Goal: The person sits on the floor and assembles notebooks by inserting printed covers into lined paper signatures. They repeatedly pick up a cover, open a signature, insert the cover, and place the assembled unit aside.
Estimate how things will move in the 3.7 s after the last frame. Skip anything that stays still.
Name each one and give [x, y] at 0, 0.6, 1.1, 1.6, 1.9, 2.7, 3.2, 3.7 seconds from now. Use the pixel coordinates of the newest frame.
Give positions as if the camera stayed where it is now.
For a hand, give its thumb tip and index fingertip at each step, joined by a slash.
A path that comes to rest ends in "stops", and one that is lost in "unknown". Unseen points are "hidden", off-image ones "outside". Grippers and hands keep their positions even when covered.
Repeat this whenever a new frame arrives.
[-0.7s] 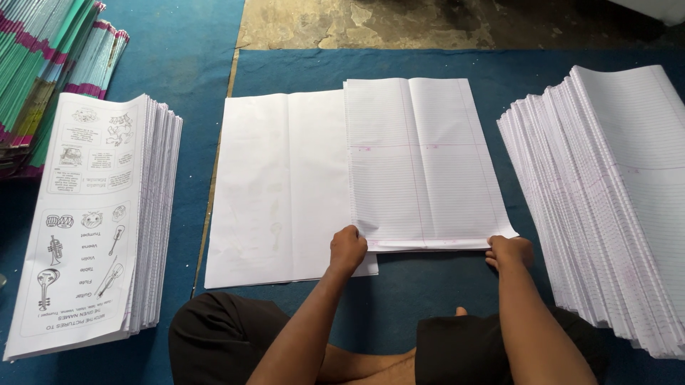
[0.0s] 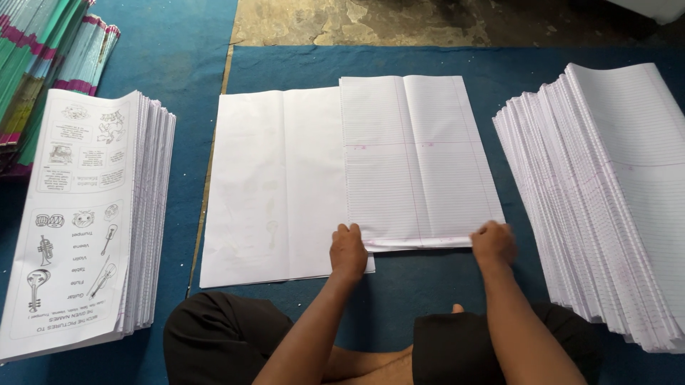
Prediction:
left hand: [356, 243]/[355, 237] [377, 242]/[378, 237] [406, 246]/[398, 240] [406, 245]/[399, 240] [407, 245]/[400, 242] [462, 254]/[461, 241] [440, 240]/[440, 239] [378, 241]/[379, 239]
right hand: [472, 236]/[482, 236] [431, 242]/[438, 244] [416, 249]/[423, 248] [473, 248]/[479, 249] [492, 246]/[501, 248] stops

